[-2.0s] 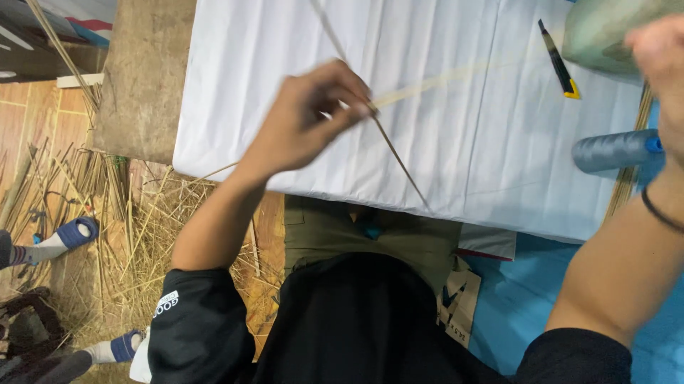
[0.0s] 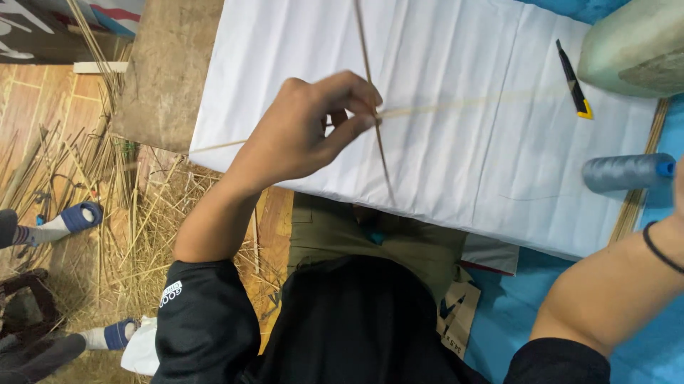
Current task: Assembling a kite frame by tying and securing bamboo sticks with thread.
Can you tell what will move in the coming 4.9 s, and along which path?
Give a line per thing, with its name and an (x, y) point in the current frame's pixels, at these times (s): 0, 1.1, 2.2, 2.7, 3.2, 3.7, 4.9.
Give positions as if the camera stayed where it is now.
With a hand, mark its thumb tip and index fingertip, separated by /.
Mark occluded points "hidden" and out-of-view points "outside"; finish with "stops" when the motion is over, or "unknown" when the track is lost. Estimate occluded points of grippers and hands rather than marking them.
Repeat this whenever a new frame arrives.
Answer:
crossed bamboo stick kite frame: (376, 116) (392, 154) (392, 184) (389, 177) (394, 202) (370, 126) (400, 173)
left hand: (365, 122)/(371, 111) (387, 158)/(392, 141) (382, 188)/(383, 179) (380, 179)/(383, 169) (383, 203)/(390, 194) (369, 138)/(366, 122) (392, 178)/(388, 168)

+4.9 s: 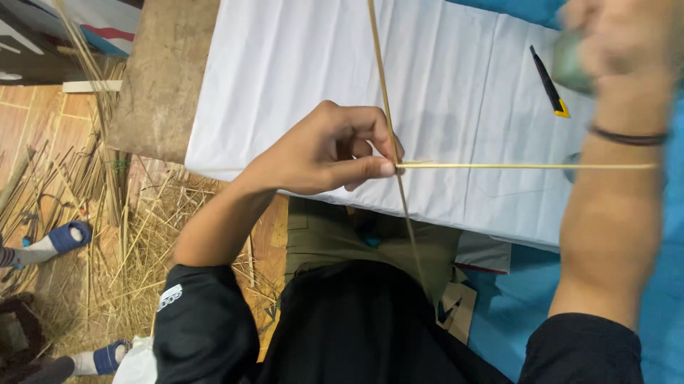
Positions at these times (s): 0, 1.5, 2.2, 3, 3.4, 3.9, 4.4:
crossed bamboo stick kite frame: (398, 165) (315, 74) (291, 54) (339, 127) (317, 83) (345, 90) (317, 64)
left hand: (390, 170)/(386, 161) (313, 83)/(304, 73) (289, 63)/(283, 54) (319, 129)/(323, 113) (313, 89)/(306, 81) (340, 102)/(333, 92) (293, 66)/(306, 59)
right hand: outside (634, 65)/(601, 63) (427, 178)/(418, 173) (536, 51)/(508, 50) (504, 215)/(476, 187) (460, 89)/(453, 89) (450, 155)/(446, 150)

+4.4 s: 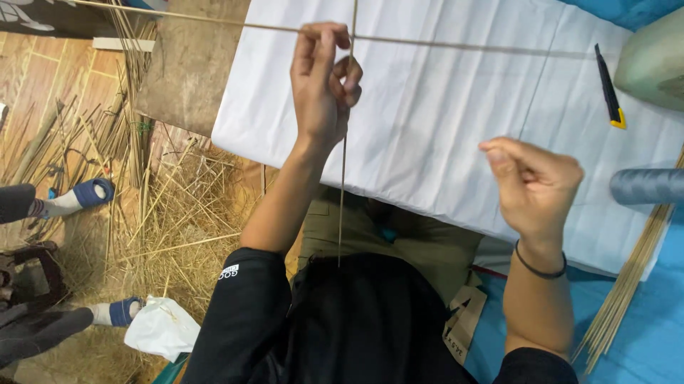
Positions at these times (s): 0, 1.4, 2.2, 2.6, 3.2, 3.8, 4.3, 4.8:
crossed bamboo stick kite frame: (353, 37) (359, 33) outside outside outside outside (444, 26) outside
thin gray thread strand: hidden (446, 126) hidden hidden hidden (478, 60) outside (469, 8)
left hand: (327, 38)/(341, 31) (354, 56)/(362, 58) (356, 0)/(366, 2) outside outside outside (423, 12)/(411, 14) outside
right hand: (489, 151)/(485, 145) (470, 149)/(465, 142) (447, 135)/(443, 124) (465, 134)/(452, 122) (480, 111)/(458, 96) (512, 159)/(510, 142) outside (521, 107)/(514, 101)

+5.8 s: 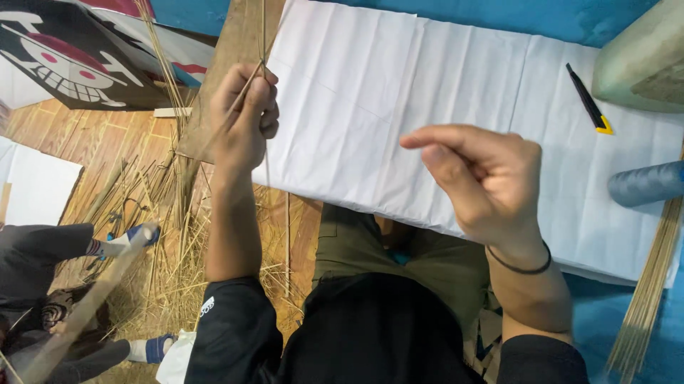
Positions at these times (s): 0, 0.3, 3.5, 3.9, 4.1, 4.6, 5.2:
crossed bamboo stick kite frame: (263, 62) (322, 53) (376, 68) (398, 90) (403, 126) (416, 157) (414, 159)
thin gray thread strand: (342, 98) hidden hidden hidden hidden hidden (430, 166)
left hand: (265, 80)/(273, 84) (321, 71)/(327, 75) (376, 72)/(374, 68) (399, 96)/(399, 79) (404, 131)/(405, 119) (414, 160)/(418, 155) (414, 164)/(411, 147)
right hand: (429, 152)/(411, 144) (478, 61)/(460, 60) unknown

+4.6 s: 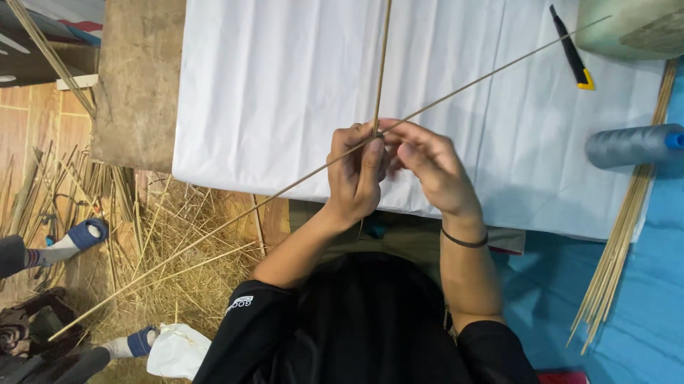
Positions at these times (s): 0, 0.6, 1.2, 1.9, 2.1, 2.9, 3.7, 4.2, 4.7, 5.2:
crossed bamboo stick kite frame: (376, 134) (375, 136) (384, 137) (395, 132) (394, 134) (382, 129) (383, 127) (383, 126) (376, 127) (359, 120)
thin gray thread strand: hidden (394, 146) hidden hidden hidden (402, 139) (406, 139) (403, 137) (374, 122) (368, 124)
left hand: (375, 139)/(379, 131) (375, 141)/(369, 121) (383, 144)/(384, 132) (391, 143)/(397, 130) (391, 143)/(395, 129) (379, 136)/(381, 122) (380, 135)/(379, 119) (381, 136)/(376, 117) (370, 140)/(369, 123) (358, 132)/(353, 114)
right hand: (410, 145)/(384, 122) (430, 149)/(413, 148) (395, 124)/(397, 116) (396, 116)/(420, 134) (399, 116)/(414, 131) (422, 152)/(428, 154) (425, 151)/(441, 147) (416, 151)/(422, 134) (373, 126)/(374, 115) (375, 128)/(379, 124)

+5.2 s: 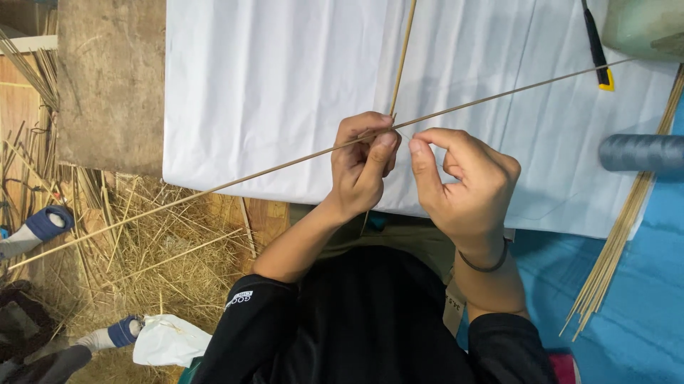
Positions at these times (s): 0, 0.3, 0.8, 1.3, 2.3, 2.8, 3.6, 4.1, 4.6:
crossed bamboo stick kite frame: (392, 127) (394, 125) (396, 125) (399, 126) (404, 132) (407, 132) (423, 141) (441, 149) (439, 146)
thin gray thread strand: (407, 135) (409, 131) (412, 130) (410, 125) (429, 144) (430, 158) (441, 135) hidden hidden
left hand: (389, 140)/(386, 120) (389, 133)/(390, 119) (391, 133)/(393, 118) (392, 136)/(396, 123) (399, 140)/(399, 128) (401, 139)/(403, 125) (416, 147)/(423, 133) (433, 153)/(443, 139) (435, 152)/(445, 129)
right hand: (415, 141)/(421, 138) (422, 138)/(414, 145) (418, 128)/(415, 126) (409, 116)/(409, 117) (442, 150)/(439, 157) (449, 165)/(439, 173) (449, 131)/(457, 124) (462, 129)/(455, 134) (461, 128)/(448, 132)

